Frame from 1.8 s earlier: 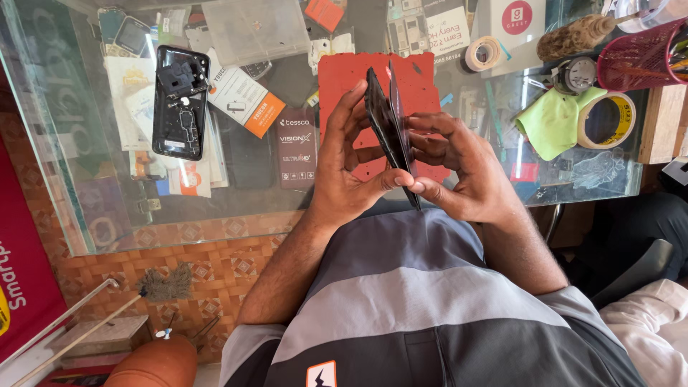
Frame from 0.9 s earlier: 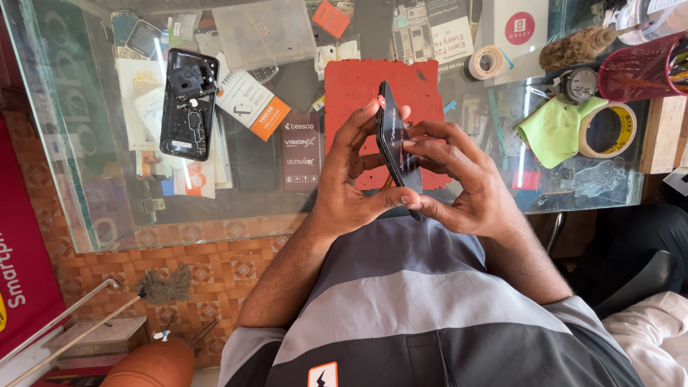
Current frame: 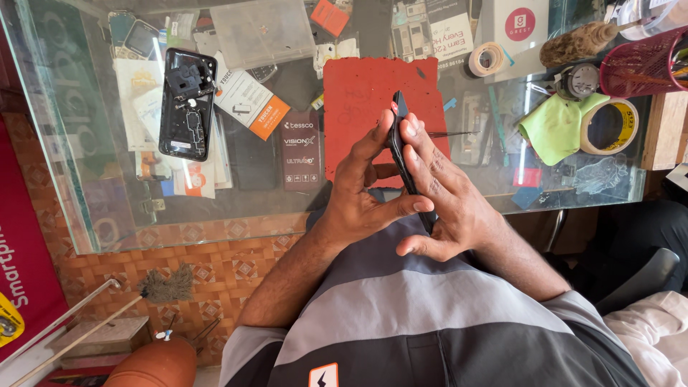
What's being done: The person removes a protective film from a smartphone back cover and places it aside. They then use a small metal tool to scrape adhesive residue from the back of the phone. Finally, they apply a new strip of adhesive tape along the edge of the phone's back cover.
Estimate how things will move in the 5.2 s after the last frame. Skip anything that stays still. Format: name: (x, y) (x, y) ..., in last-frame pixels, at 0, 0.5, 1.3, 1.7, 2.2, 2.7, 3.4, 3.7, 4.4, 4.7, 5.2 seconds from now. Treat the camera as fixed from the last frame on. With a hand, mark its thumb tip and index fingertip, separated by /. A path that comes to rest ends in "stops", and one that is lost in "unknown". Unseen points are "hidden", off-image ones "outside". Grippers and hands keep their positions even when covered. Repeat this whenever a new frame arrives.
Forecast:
dark phone mid-frame: (404, 161) (399, 168) (396, 166) (391, 147) (392, 142) (399, 144) (401, 151) (402, 148) (407, 144) (405, 142) (398, 167)
phone display with black front and gold back: (409, 157) (410, 163) (405, 158) (397, 147) (397, 140) (404, 140) (406, 150) (408, 146) (413, 140) (411, 139) (408, 162)
left hand: (425, 209)/(388, 115) (409, 195)/(377, 103) (402, 201)/(372, 95) (422, 180)/(375, 107) (430, 181)/(393, 128) (434, 180)/(416, 138) (429, 186)/(387, 110) (430, 184)/(395, 116) (442, 181)/(411, 120) (440, 181)/(397, 112) (410, 193)/(379, 92)
right hand: (398, 254)/(409, 149) (443, 255)/(426, 127) (405, 236)/(414, 185) (439, 184)/(438, 170) (428, 168)/(430, 163) (420, 167)/(442, 164) (441, 162)/(441, 158) (430, 167)/(434, 163) (428, 162)/(447, 160) (435, 163)/(451, 161) (457, 193)/(462, 123)

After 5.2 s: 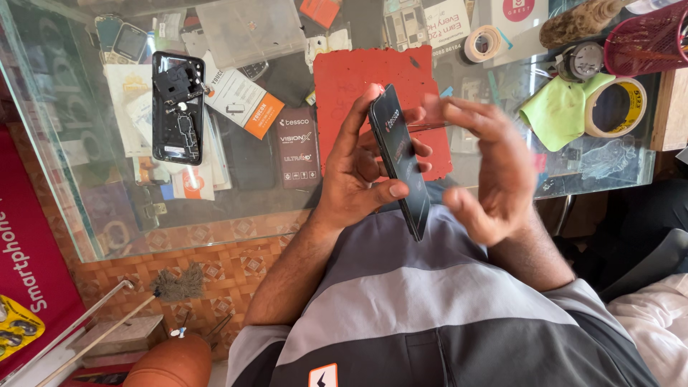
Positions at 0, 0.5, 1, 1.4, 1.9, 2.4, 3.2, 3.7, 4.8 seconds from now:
dark phone mid-frame: (391, 167) (388, 168) (390, 172) (367, 162) (374, 162) (376, 160) (365, 162) hidden (425, 200)
phone display with black front and gold back: (401, 161) (401, 165) (402, 156) (393, 151) (394, 153) (398, 154) (386, 152) (379, 163) (427, 206)
left hand: (404, 193)/(370, 90) (387, 197)/(369, 91) (380, 141)/(370, 80) (347, 127)/(377, 87) (348, 125)/(378, 99) (352, 132)/(395, 101) (385, 181)/(350, 90) (369, 156)/(372, 133) (417, 209)/(422, 187)
right hand: (450, 192)/(454, 120) (406, 283)/(398, 156) (421, 280)/(393, 139) (408, 227)/(416, 180) (418, 205)/(421, 180) (415, 206)/(420, 190) (390, 221)/(393, 192) (401, 258)/(411, 200) (460, 200)/(462, 183)

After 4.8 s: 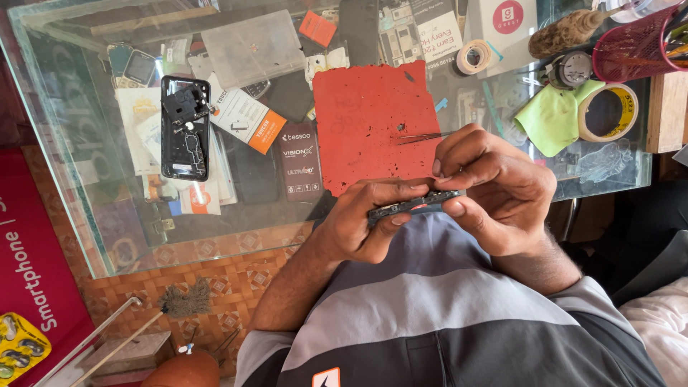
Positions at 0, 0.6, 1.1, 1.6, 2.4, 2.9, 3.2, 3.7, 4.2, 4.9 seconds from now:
dark phone mid-frame: (415, 204) (416, 199) hidden hidden hidden hidden hidden hidden hidden (431, 175)
phone display with black front and gold back: (417, 210) (418, 205) (401, 188) (364, 162) (383, 188) (388, 195) (389, 193) (397, 194) (398, 179) (434, 178)
left hand: (409, 213)/(412, 192) (410, 212)/(412, 188) (392, 172)/(404, 153) (323, 134)/(360, 114) (396, 179)/(393, 149) (412, 192)/(392, 173) (410, 189)/(395, 164) (419, 189)/(402, 165) (422, 173)/(400, 148) (406, 205)/(409, 160)
right hand: (445, 202)/(447, 186) (442, 198)/(446, 176) (439, 143)/(431, 145) (429, 204)/(414, 174) (439, 224)/(438, 166) (424, 238)/(429, 179) (427, 230)/(436, 176) (442, 220)/(443, 165) (445, 179)/(444, 137) (448, 173)/(450, 157)

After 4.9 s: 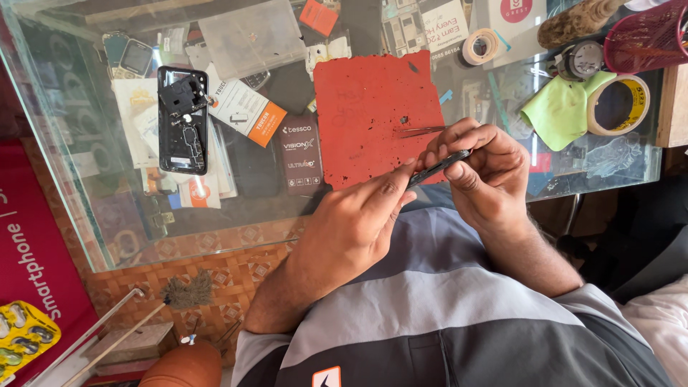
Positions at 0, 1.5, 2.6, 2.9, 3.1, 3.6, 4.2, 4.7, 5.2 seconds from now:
dark phone mid-frame: (435, 171) (409, 215) (396, 128) (381, 117) (381, 119) (378, 120) (347, 122) (349, 126) (362, 142)
phone display with black front and gold back: (439, 174) (407, 219) (406, 128) (401, 116) (393, 118) (401, 116) (400, 108) (431, 94) (548, 84)
left hand: (409, 202)/(413, 155) (401, 231)/(397, 202) (403, 158)/(399, 115) (398, 142)/(386, 103) (390, 142)/(382, 103) (391, 142)/(376, 101) (352, 138)/(359, 105) (280, 117)/(374, 106) (301, 112)/(396, 123)
right hand: (454, 169)/(455, 153) (474, 199)/(479, 189) (426, 137)/(440, 75) (388, 178)/(391, 114) (393, 169)/(391, 117) (406, 154)/(399, 115) (408, 139)/(408, 116) (443, 127)/(444, 110) (566, 114)/(576, 85)

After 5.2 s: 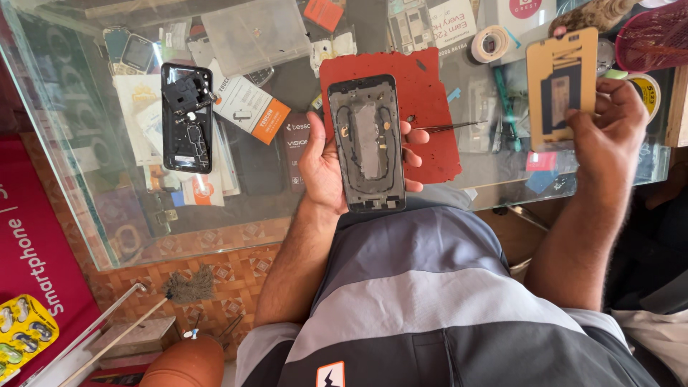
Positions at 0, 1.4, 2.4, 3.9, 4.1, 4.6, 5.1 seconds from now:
dark phone mid-frame: (368, 143) (318, 138) (333, 116) (336, 115) (333, 117) (328, 116) (327, 120)
phone display with black front and gold back: (562, 89) (565, 109) stops
grimy needle-tip bottle: (591, 15) (560, 50) (416, 149) hidden (534, 13) hidden hidden
metal tweezers: (443, 127) (443, 127) (443, 127) (443, 127) (443, 127) (387, 143) (379, 144)
left hand: (306, 112)/(402, 124) (295, 112)/(285, 101) (325, 87)/(317, 83) (327, 97)/(309, 55) (323, 98)/(305, 57) (318, 101)/(296, 64) (317, 104)/(296, 66)
right hand: (575, 116)/(586, 87) (535, 58)/(593, 22) (410, 161)/(413, 129) unknown

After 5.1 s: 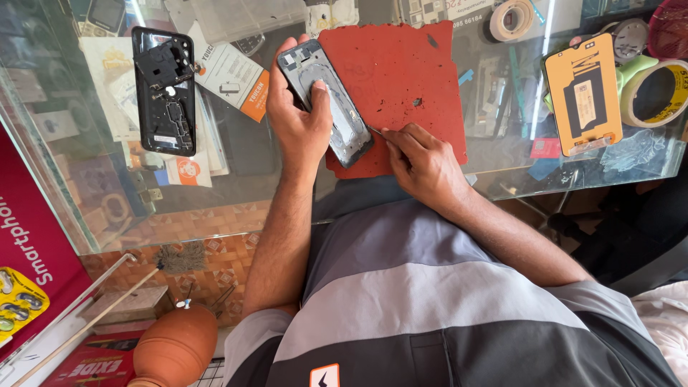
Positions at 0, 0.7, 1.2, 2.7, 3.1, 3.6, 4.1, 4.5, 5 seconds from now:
metal tweezers: (385, 135) (380, 114) (387, 66) (385, 70) (392, 89) (411, 130) (417, 137) (405, 158) (402, 159)
left hand: (316, 85)/(293, 43) (327, 83)/(311, 36) (327, 84)/(317, 31) (330, 86)/(320, 35) (330, 84)/(319, 32) (329, 81)/(320, 32) (336, 90)/(312, 44) (329, 68)/(323, 48) (329, 77)/(323, 54)
right hand: (393, 142)/(386, 129) (378, 116)/(381, 102) (369, 65)/(371, 56) (363, 61)/(369, 63) (370, 79)/(376, 81) (387, 118)/(391, 117) (400, 133)/(402, 119) (389, 145)/(392, 139) (386, 143)/(390, 140)

